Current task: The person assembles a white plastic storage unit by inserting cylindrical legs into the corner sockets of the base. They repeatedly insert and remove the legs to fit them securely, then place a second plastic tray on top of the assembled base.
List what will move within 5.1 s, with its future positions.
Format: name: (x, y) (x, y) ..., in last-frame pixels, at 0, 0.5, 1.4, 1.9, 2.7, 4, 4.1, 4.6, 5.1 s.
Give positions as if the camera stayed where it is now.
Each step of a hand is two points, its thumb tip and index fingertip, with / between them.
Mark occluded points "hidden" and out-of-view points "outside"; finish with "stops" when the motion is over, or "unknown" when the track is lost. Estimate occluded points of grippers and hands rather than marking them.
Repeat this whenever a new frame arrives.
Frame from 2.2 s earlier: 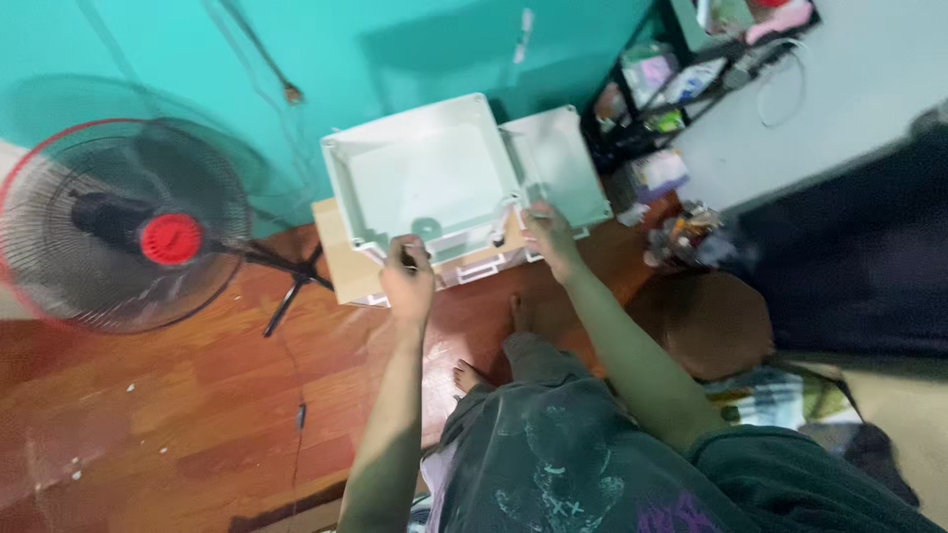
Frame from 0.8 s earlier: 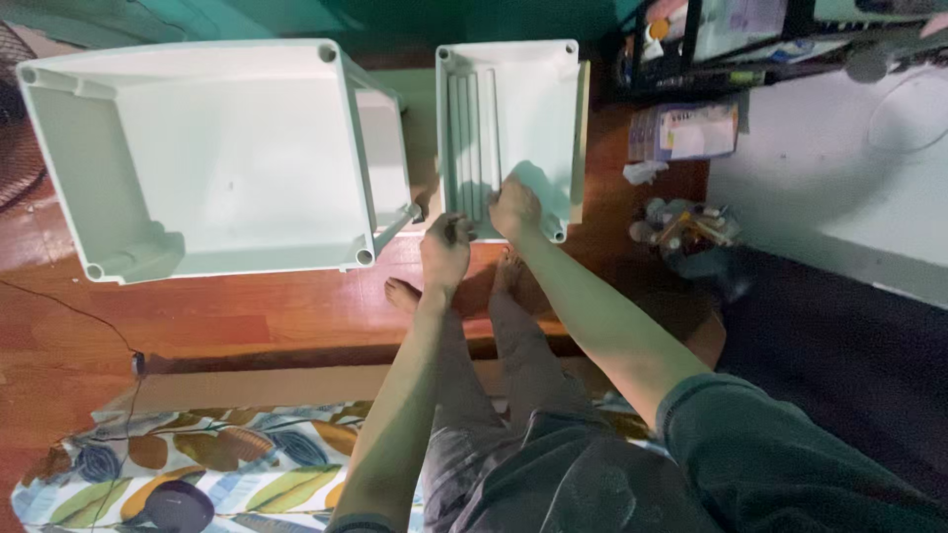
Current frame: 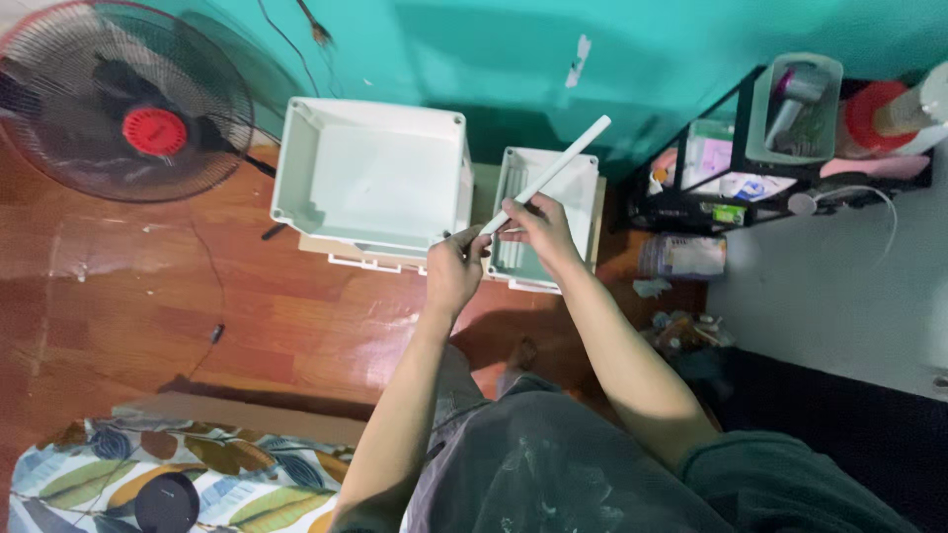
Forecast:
white plastic tube leg: (545, 176) (515, 133) (540, 90) (461, 77) (428, 82) (441, 80) (437, 73) (448, 64) (459, 70)
left hand: (483, 235)/(485, 225) (429, 173)/(423, 170) (478, 157)/(452, 149) (478, 163)/(454, 147) (477, 150)/(445, 135) (439, 137)/(432, 128) stops
right hand: (507, 204)/(503, 209) (478, 143)/(482, 141) (499, 104)/(511, 97) (453, 110)/(456, 92) (407, 23)/(426, 75) (434, 14)/(443, 73) (399, 33)/(425, 67) (424, 5)/(440, 62) (440, 4)/(447, 67)

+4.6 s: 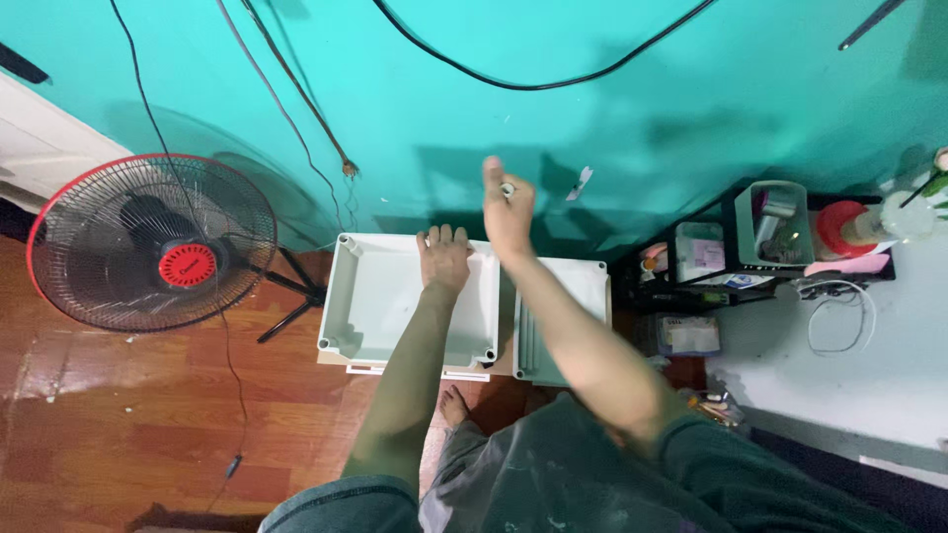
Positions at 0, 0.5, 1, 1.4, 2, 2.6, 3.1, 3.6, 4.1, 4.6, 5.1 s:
white plastic tube leg: (505, 207) (514, 212) (503, 207) (502, 217) (500, 223) (503, 223) (504, 226) (501, 228) (499, 224) (516, 206) (511, 222)
left hand: (468, 252)/(460, 241) (467, 249)/(461, 240) (468, 249)/(461, 239) (468, 247)/(461, 237) (467, 251)/(461, 237) (466, 253)/(461, 242) (469, 251)/(462, 240) (468, 252)/(461, 240) (466, 251)/(461, 239) (466, 248)/(461, 241) (477, 258)/(475, 223)
right hand: (488, 164)/(497, 205) (501, 164)/(501, 208) (483, 171)/(498, 212) (470, 191)/(492, 217) (473, 202)/(492, 228) (470, 200)/(495, 225) (473, 202)/(493, 221) (477, 208)/(483, 215) (472, 186)/(489, 203) (507, 164)/(505, 205) (539, 244)/(551, 228)

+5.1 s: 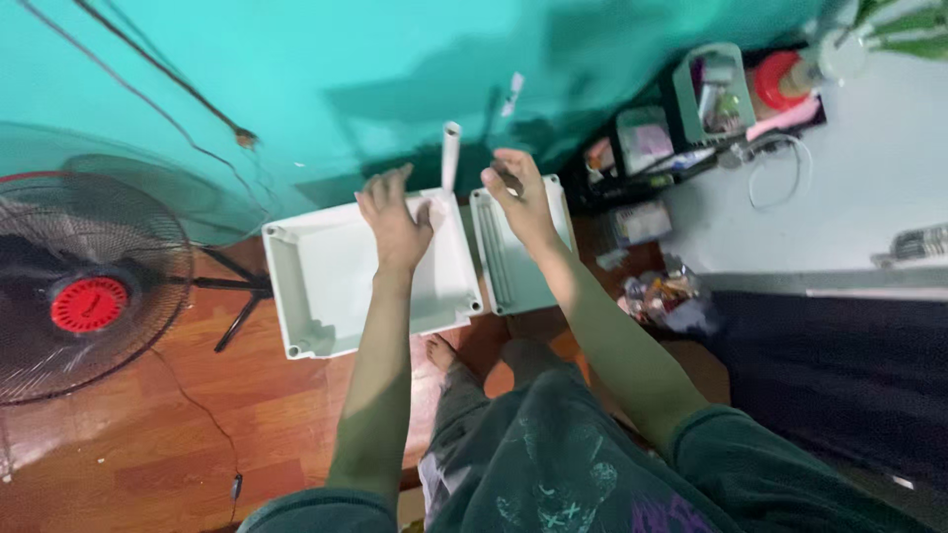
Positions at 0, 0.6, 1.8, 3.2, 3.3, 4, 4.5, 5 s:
white plastic tube leg: hidden (512, 241) (500, 252) (512, 236) (503, 237) (462, 269) stops
left hand: (425, 209)/(411, 171) (517, 241)/(506, 219) (505, 316)/(494, 295) (464, 289)/(455, 284) (465, 289)/(455, 282) (463, 286)/(454, 276) (458, 286)/(447, 279) (456, 289)/(447, 278)
right hand: (486, 177)/(495, 156) (530, 236)/(522, 238) (499, 284)/(509, 281) (484, 262)/(486, 251) (477, 267)/(480, 254) (454, 296)/(452, 278) (437, 232)/(447, 267) (425, 231)/(440, 266)

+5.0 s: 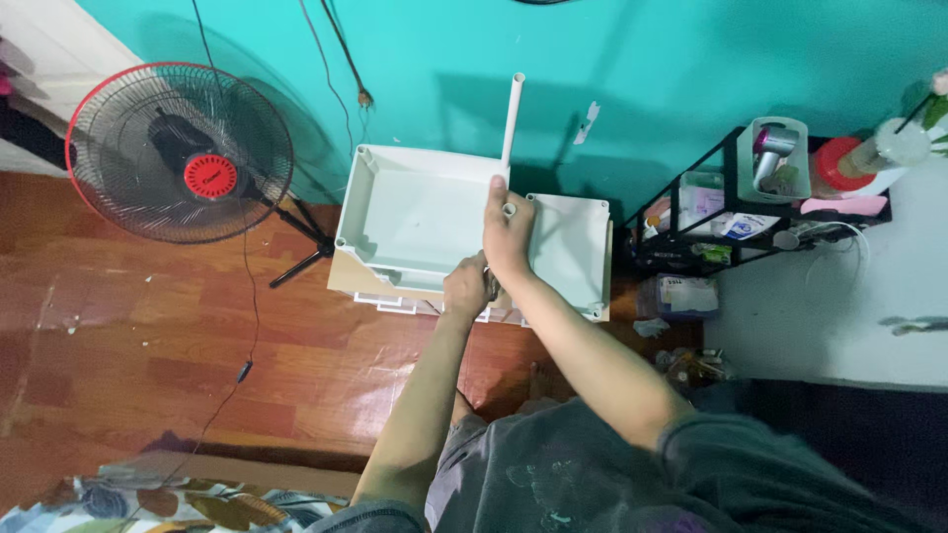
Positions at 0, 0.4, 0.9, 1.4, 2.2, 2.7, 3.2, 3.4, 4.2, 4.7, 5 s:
white plastic tube leg: (505, 230) (493, 237) (487, 237) (486, 243) (503, 225) (502, 230) (490, 240) (514, 231) (519, 255) stops
white plastic tube leg: (537, 247) (537, 247) (537, 247) (537, 247) (537, 247) (537, 247) (537, 247) (537, 247) (537, 247) (521, 264) (527, 262)
left hand: (494, 272)/(489, 259) (497, 271)/(487, 265) (494, 270)/(483, 265) (497, 270)/(484, 262) (490, 271)/(483, 260) (491, 275)/(483, 265) (495, 274)/(484, 266) (492, 276)/(486, 262) (516, 306)/(511, 294) (512, 333)/(508, 309) (511, 336)/(510, 309)
right hand: (489, 180)/(492, 221) (463, 193)/(477, 226) (455, 207)/(482, 233) (452, 221)/(484, 237) (491, 180)/(492, 221) (488, 186)/(491, 224) (461, 202)/(483, 238) (502, 183)/(497, 222) (534, 269)/(534, 269) (518, 301)/(529, 299) (518, 298)/(528, 297)

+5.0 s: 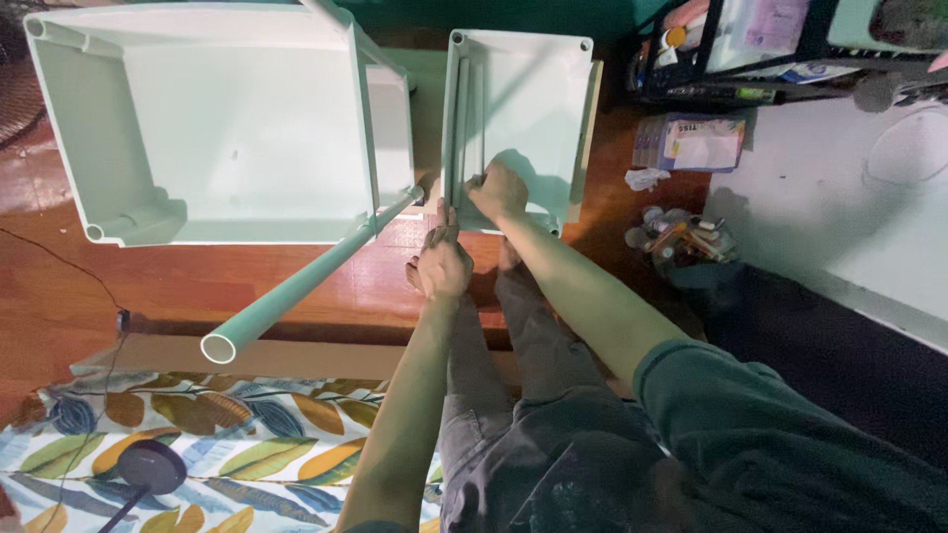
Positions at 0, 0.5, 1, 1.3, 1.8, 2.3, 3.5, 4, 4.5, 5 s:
white plastic tube leg: (477, 129) (519, 155) (397, 292) (236, 225) outside outside outside outside outside outside
left hand: (452, 247)/(450, 209) (436, 234)/(428, 217) (318, 275)/(337, 278) (155, 261)/(182, 258) (19, 117)/(9, 86) (130, 80)/outside (175, 68)/(146, 18) (170, 78)/(144, 22) (150, 88)/(128, 33) (148, 92)/(109, 25)
right hand: (468, 182)/(484, 179) (470, 210)/(480, 200) (355, 310)/(356, 297) (181, 272)/(178, 263) (38, 43)/(62, 16) (82, 2)/outside (56, 37)/(74, 15) outside outside outside

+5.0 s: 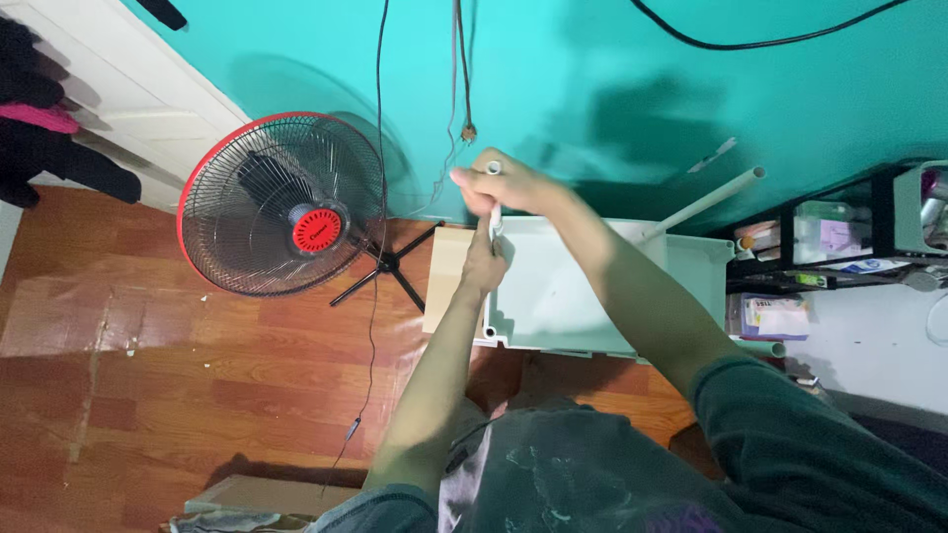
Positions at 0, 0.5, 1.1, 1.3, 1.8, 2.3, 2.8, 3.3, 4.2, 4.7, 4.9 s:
white plastic tube leg: (495, 200) (496, 197) (490, 192) (503, 171) (498, 173) (491, 184) (492, 188) (510, 179) (522, 243) stops
left hand: (496, 242)/(490, 212) (493, 242)/(492, 215) (491, 239)/(489, 213) (492, 236)/(489, 209) (494, 236)/(491, 210) (493, 242)/(490, 214) (495, 240)/(487, 209) (501, 237)/(496, 212) (584, 360)/(589, 349) (618, 414)/(620, 415) (630, 407)/(630, 406)
right hand: (456, 161)/(488, 187) (466, 173)/(490, 188) (457, 159)/(483, 182) (490, 125)/(491, 172) (481, 123)/(492, 168) (463, 145)/(487, 185) (454, 161)/(490, 186) (481, 153)/(502, 161) (603, 382)/(601, 375) (666, 445)/(659, 440) (691, 437)/(682, 433)

